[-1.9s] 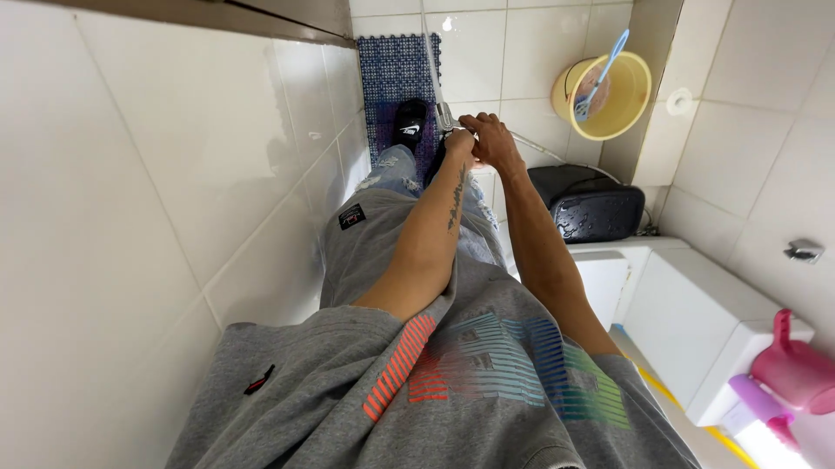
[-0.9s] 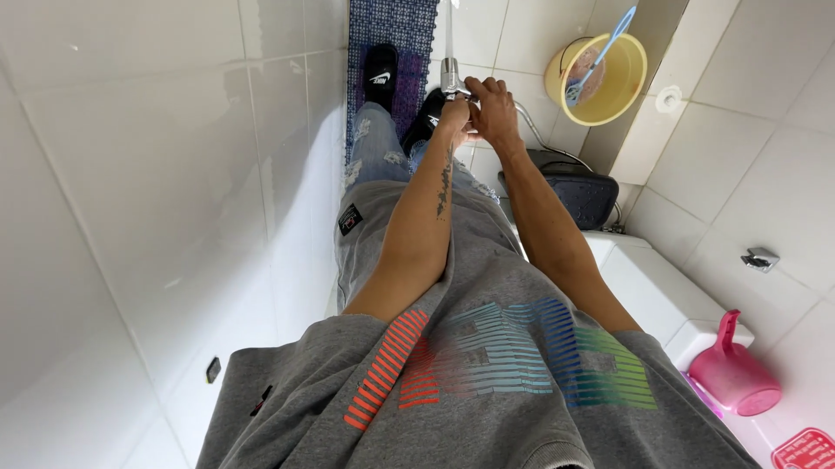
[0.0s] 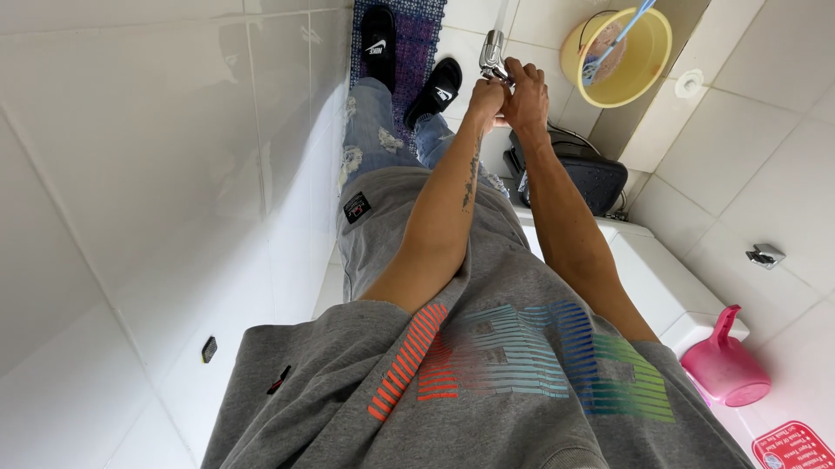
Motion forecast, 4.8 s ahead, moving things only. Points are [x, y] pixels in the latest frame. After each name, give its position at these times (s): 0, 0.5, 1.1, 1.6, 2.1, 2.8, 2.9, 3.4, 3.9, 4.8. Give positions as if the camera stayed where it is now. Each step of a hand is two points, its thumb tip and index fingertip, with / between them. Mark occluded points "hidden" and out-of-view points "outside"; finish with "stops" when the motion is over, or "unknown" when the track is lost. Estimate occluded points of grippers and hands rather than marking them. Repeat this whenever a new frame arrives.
chrome handheld bidet sprayer: [492, 60] [471, 68] [459, 83] [467, 86] [454, 77] [482, 87] [474, 89] [484, 97] [472, 97] [485, 102]
left hand: [500, 78]/[505, 86] [493, 93]/[501, 85] [475, 97]/[482, 102] [476, 100]/[476, 108] [473, 84]/[483, 99] [496, 112]/[497, 115] [489, 112]/[489, 115] [488, 115]/[492, 126] [488, 118]/[494, 124] [490, 125]/[491, 136]
right hand: [501, 84]/[506, 63] [495, 95]/[487, 65] [477, 106]/[476, 82] [480, 119]/[479, 89] [476, 106]/[474, 80] [495, 123]/[500, 99] [490, 124]/[491, 102] [487, 135]/[499, 111] [486, 133]/[489, 105] [488, 140]/[500, 116]

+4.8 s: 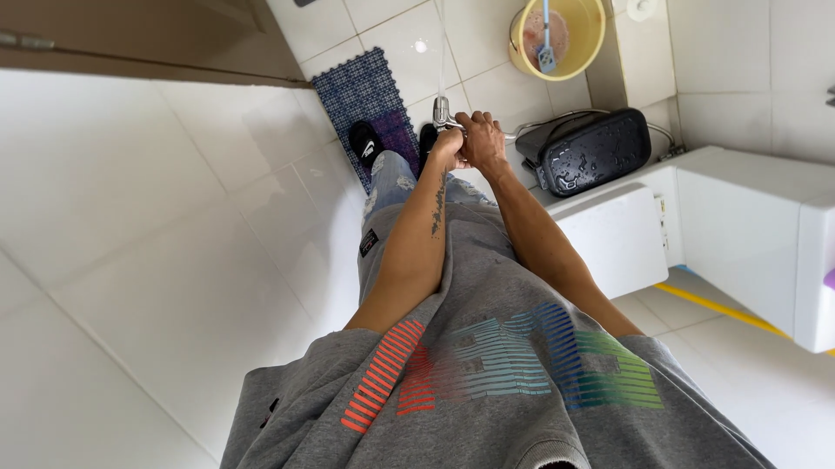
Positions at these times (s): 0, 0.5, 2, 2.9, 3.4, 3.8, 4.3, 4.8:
chrome handheld bidet sprayer: [442, 117] [464, 112] [434, 92] [422, 99] [408, 111] [398, 118] [387, 119] [390, 108]
left hand: [461, 132]/[470, 140] [473, 127]/[483, 139] [457, 101]/[466, 100] [440, 107]/[449, 105] [428, 115]/[442, 116] [418, 119]/[436, 122] [411, 122]/[429, 123] [408, 120]/[421, 117]
right hand: [461, 142]/[457, 119] [475, 133]/[479, 116] [455, 106]/[446, 83] [441, 117]/[433, 92] [431, 126]/[416, 103] [425, 131]/[405, 109] [415, 132]/[398, 110] [411, 127]/[404, 103]

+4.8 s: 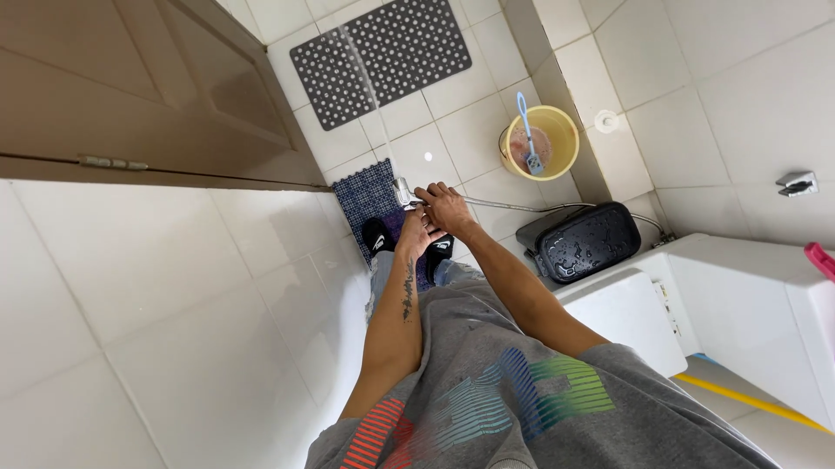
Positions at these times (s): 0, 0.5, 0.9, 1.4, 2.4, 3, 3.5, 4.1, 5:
chrome handheld bidet sprayer: [404, 195] [432, 188] [475, 187] [447, 183] [451, 185] [448, 186] [446, 188] [445, 187] [459, 186]
left hand: [420, 205]/[431, 203] [438, 202]/[446, 202] [471, 205]/[472, 208] [457, 206]/[456, 205] [466, 206]/[461, 197] [464, 206]/[462, 199] [461, 208]/[456, 195] [458, 206]/[458, 200] [466, 208]/[466, 206]
right hand: [423, 209]/[416, 191] [441, 207]/[445, 191] [472, 205]/[483, 194] [452, 214]/[460, 186] [461, 211]/[463, 185] [457, 212]/[460, 184] [456, 210]/[458, 185] [454, 214]/[456, 185] [464, 212]/[469, 188]

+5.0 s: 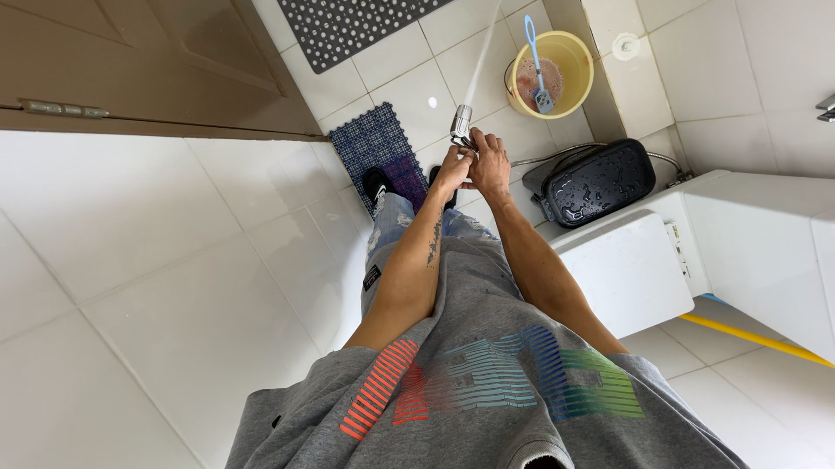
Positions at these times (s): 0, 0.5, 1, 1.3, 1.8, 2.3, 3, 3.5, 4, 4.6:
chrome handheld bidet sprayer: [462, 129] [460, 127] [464, 129] [461, 130] [448, 132] [439, 128] [440, 52] [472, 54] [485, 51] [443, 42]
left hand: [471, 153]/[471, 150] [470, 151]/[468, 146] [472, 149]/[470, 141] [465, 143]/[467, 141] [456, 144]/[464, 148] [449, 140]/[458, 142] [465, 68]/[469, 73] [497, 67]/[503, 86] [508, 70]/[502, 87] [468, 62]/[463, 79]
right hand: [469, 157]/[473, 130] [467, 155]/[470, 127] [472, 153]/[475, 129] [466, 150]/[473, 131] [456, 150]/[461, 132] [451, 146]/[451, 125] [464, 83]/[455, 47] [499, 83]/[487, 50] [509, 79]/[500, 44] [468, 74]/[458, 35]

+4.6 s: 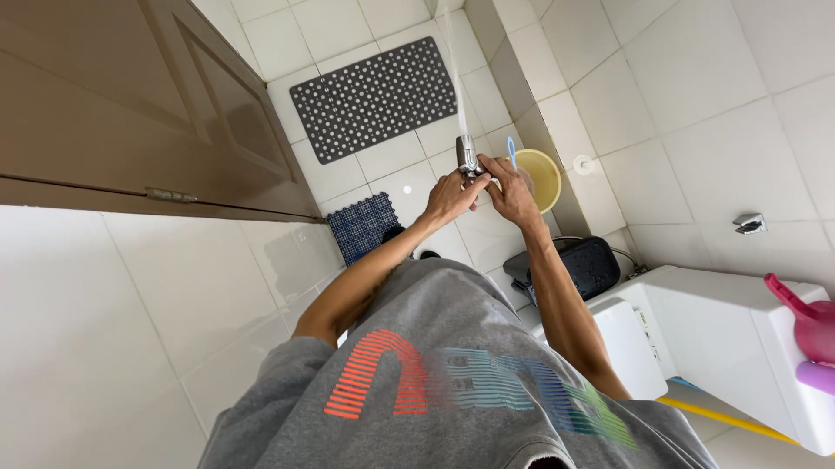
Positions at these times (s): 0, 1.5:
chrome handheld bidet sprayer: [467, 160] [422, 170]
left hand: [487, 177]/[479, 187] [447, 183]/[455, 181]
right hand: [486, 185]/[481, 157] [443, 190]/[432, 165]

